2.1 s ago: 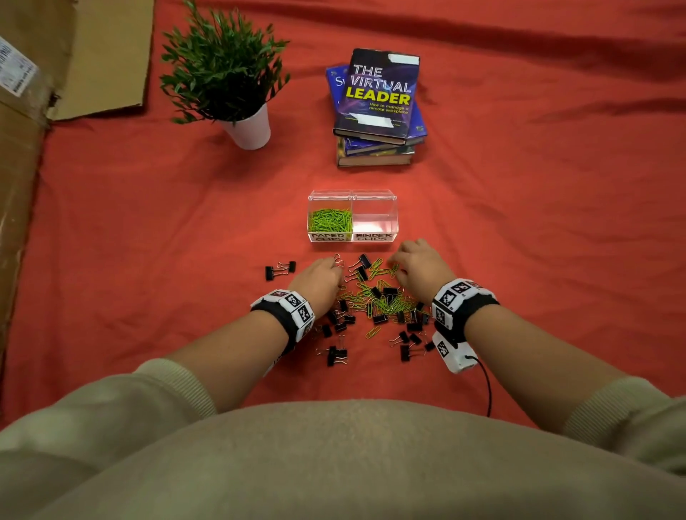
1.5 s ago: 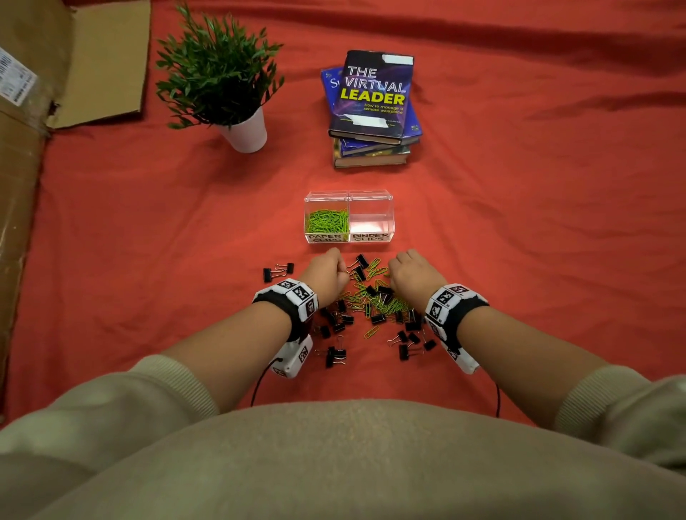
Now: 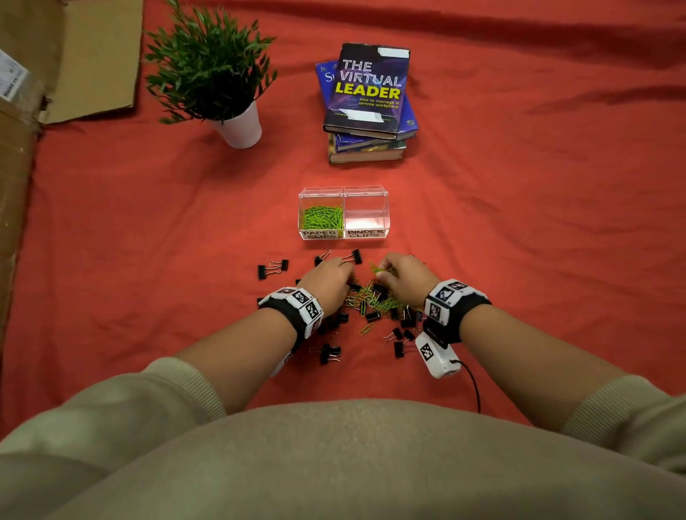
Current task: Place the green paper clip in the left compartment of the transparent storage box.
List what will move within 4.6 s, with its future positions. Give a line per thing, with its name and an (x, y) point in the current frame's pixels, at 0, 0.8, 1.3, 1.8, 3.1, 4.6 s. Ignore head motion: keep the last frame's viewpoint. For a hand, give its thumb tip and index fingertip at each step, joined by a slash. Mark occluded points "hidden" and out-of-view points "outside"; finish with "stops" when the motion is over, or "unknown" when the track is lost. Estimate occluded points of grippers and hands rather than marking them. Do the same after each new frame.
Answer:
bunch of green paper clips: (377, 269) (389, 271) (390, 274) (392, 277) hidden (335, 215)
bunch of green paper clips: hidden hidden (335, 263) (323, 277) hidden (329, 283)
left hand: (344, 283)/(349, 274) (346, 286)/(342, 279) (334, 259)/(332, 261) (320, 275)/(337, 274) (329, 273)/(331, 270) (330, 285)/(325, 283)
right hand: (376, 272)/(380, 276) (383, 258)/(372, 268) (380, 267)/(382, 269) (389, 270)/(376, 273) (392, 286)/(394, 284) (333, 214)/(340, 222)

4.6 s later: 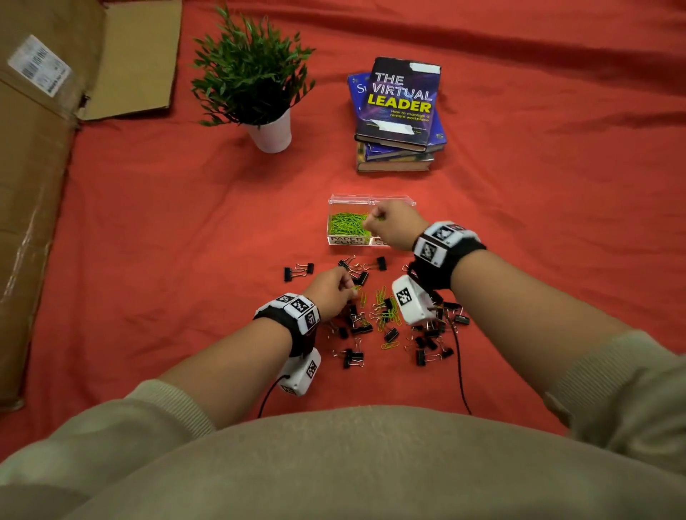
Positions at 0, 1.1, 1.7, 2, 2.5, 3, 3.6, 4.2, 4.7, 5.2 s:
bunch of green paper clips: (355, 288) (363, 225) hidden hidden hidden hidden hidden hidden hidden hidden
bunch of green paper clips: hidden hidden hidden hidden hidden hidden (402, 294) (398, 301) (395, 307) (392, 309)
left hand: (356, 291)/(351, 289) (362, 228)/(368, 222) (365, 292)/(357, 288) (367, 295)/(362, 298) (376, 286)/(380, 294) (387, 306)/(385, 297) (382, 286)/(376, 287) (388, 303)/(373, 285) (379, 303)/(373, 291) (375, 289)/(376, 291)
right hand: (365, 221)/(372, 229) (446, 282)/(439, 284) (432, 283)/(427, 286) (462, 276)/(453, 282) (430, 294)/(432, 284) (403, 294)/(406, 301) (409, 288)/(412, 297) (425, 287)/(414, 286) (398, 316)/(396, 298) (400, 312)/(391, 303)

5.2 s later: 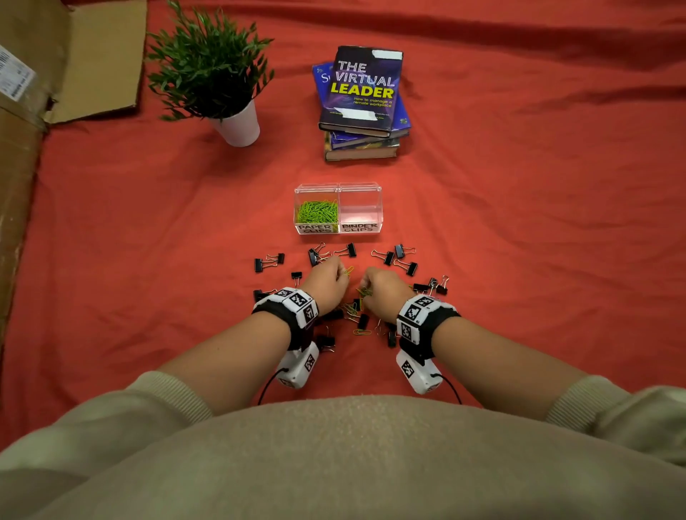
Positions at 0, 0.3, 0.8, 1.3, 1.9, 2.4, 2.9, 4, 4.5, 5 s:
bunch of green paper clips: (362, 294) (381, 276) (374, 286) (380, 283) (387, 281) hidden hidden hidden hidden hidden
left hand: (343, 274)/(344, 276) (331, 270)/(342, 273) (343, 262)/(341, 274) (340, 281)/(335, 281) (331, 281)/(337, 291) (325, 313)/(328, 304) (330, 300)/(334, 295) (302, 219)/(305, 220) (313, 209)/(320, 202) (339, 291)/(356, 286)
right hand: (369, 297)/(361, 288) (384, 280)/(374, 274) (367, 294)/(367, 297) (368, 301)/(365, 300) (381, 270)/(375, 277) (367, 302)/(376, 288) (377, 300)/(370, 293) (348, 209)/(333, 208) (360, 281)/(365, 278) (381, 276)/(374, 284)

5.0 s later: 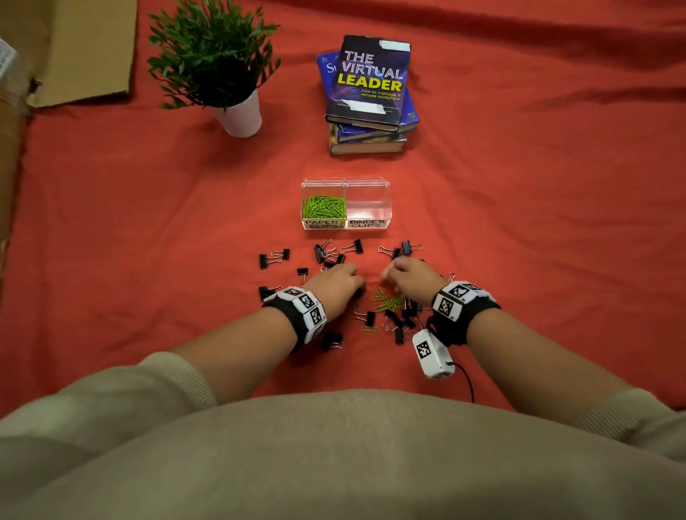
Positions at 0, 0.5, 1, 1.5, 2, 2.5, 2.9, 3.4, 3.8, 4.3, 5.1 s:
bunch of green paper clips: (383, 297) (382, 301) (382, 282) (398, 285) (413, 288) (422, 284) (428, 279) (435, 273) (433, 271) (430, 269) hidden
bunch of green paper clips: hidden hidden hidden hidden hidden hidden (381, 285) (381, 291) (380, 296) (379, 302) (374, 300)
left hand: (347, 288)/(363, 283) (344, 286)/(348, 284) (354, 288)/(359, 286) (347, 298)/(353, 289) (388, 304)/(390, 291) (381, 300)/(385, 290) (376, 283)/(378, 281) (364, 268)/(376, 279) (375, 327)/(369, 316) (377, 301)/(377, 303) (405, 312)/(400, 292)
right hand: (390, 272)/(383, 281) (383, 307)/(375, 294) (385, 287)/(378, 284) (420, 263)/(425, 273) (421, 302)/(420, 297) (424, 281)/(434, 284) (436, 271)/(420, 271) (431, 263)/(422, 269) (419, 283)/(422, 282) (423, 268)/(427, 274) (427, 277)/(414, 277)

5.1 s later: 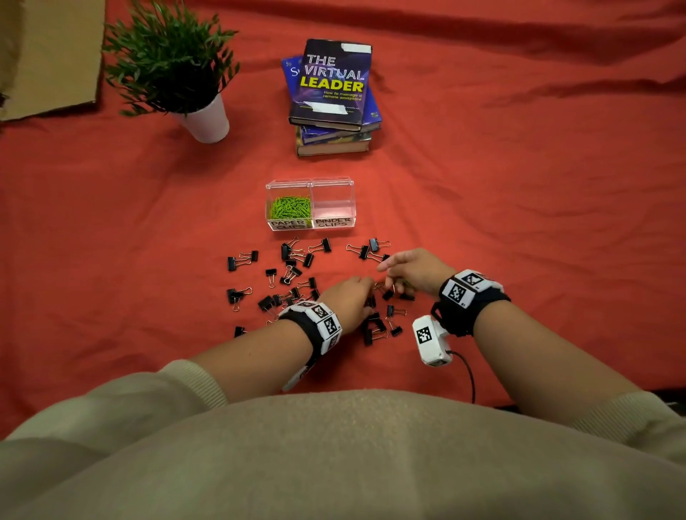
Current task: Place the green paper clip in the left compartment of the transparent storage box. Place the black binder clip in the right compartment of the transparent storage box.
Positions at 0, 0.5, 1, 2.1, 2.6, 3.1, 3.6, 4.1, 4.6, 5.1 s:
bunch of green paper clips: hidden hidden hidden hidden (339, 300) (315, 217) (284, 203) hidden hidden hidden
black binder clip: (363, 252) (363, 252) (363, 252) (363, 252) (363, 252) (363, 252) (363, 252) (363, 252) (349, 279) (324, 208)
left hand: (373, 308)/(369, 289) (343, 308)/(337, 291) (350, 295)/(345, 292) (324, 311)/(323, 302) (336, 302)/(326, 297) (307, 278)/(308, 278) (267, 198)/(273, 200) (300, 235)/(301, 225) (295, 280)/(300, 252) (292, 276)/(292, 263)
right hand: (392, 272)/(380, 273) (397, 288)/(392, 284) (373, 288)/(377, 291) (349, 289)/(341, 282) (343, 299)/(346, 298) (320, 227)/(323, 228) (294, 198)/(280, 199) (356, 276)/(361, 238) (352, 286)/(342, 282) (332, 216)/(331, 207)

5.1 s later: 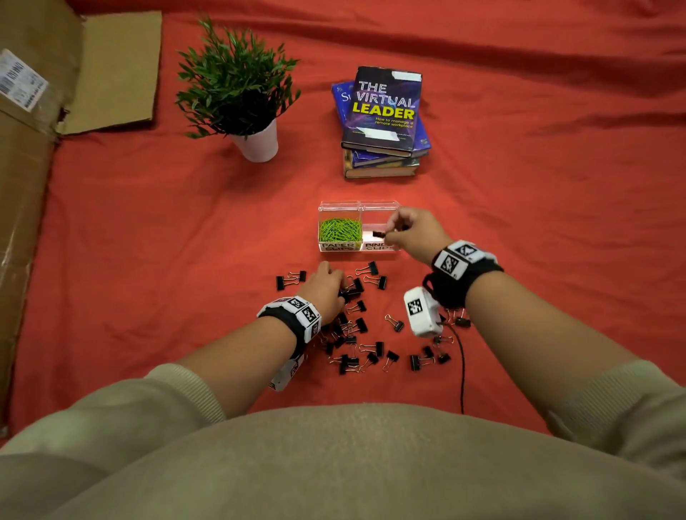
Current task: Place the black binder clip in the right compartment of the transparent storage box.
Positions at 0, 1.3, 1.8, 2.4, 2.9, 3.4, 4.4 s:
black binder clip: (382, 282) (387, 294) (390, 219) hidden hidden hidden hidden
black binder clip: (357, 285) (357, 285) (357, 285) (387, 215) hidden hidden hidden
bunch of black binder clips: hidden hidden hidden (454, 306) (454, 306) (425, 313) (399, 221)
left hand: (340, 298)/(340, 285) (347, 292)/(349, 279) (345, 288)/(350, 277) (376, 214)/(382, 213) (374, 305)/(375, 278) (364, 313)/(362, 299) (362, 301)/(361, 297)
right hand: (387, 242)/(389, 234) (388, 299)/(384, 298) (386, 232)/(387, 221) (398, 326)/(392, 316) (464, 301)/(470, 286) (420, 324)/(425, 310) (395, 230)/(391, 222)

